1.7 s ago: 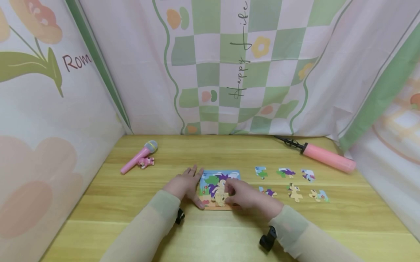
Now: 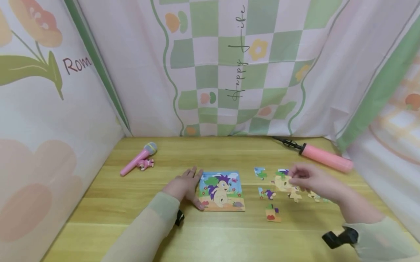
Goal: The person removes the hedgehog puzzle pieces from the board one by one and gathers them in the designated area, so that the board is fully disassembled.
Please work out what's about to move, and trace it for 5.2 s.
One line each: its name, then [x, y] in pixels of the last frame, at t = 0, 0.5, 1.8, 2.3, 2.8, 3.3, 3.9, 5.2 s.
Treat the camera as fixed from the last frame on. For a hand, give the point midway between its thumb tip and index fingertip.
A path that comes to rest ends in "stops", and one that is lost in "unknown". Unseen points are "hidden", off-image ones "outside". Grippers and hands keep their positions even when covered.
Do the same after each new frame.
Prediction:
cream hedgehog-belly puzzle piece: [284, 183] [301, 211] stops
corner puzzle piece with purple rock: [238, 205] [238, 205] [238, 205] [237, 204] [235, 203] [233, 203] [232, 203] [325, 209]
right hand: [297, 181] [314, 207] [268, 189] [238, 203] [237, 205] [237, 206] [237, 205] [332, 213]

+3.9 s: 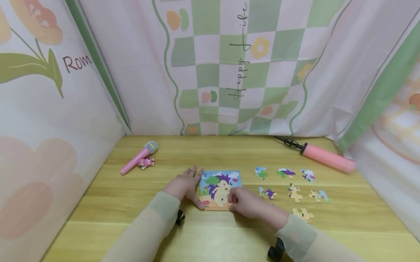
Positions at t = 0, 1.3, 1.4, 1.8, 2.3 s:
corner puzzle piece with purple rock: [233, 203] [327, 209] [326, 212] [328, 215] [330, 216]
right hand: [238, 205] [334, 213] [334, 217] [334, 221] unknown

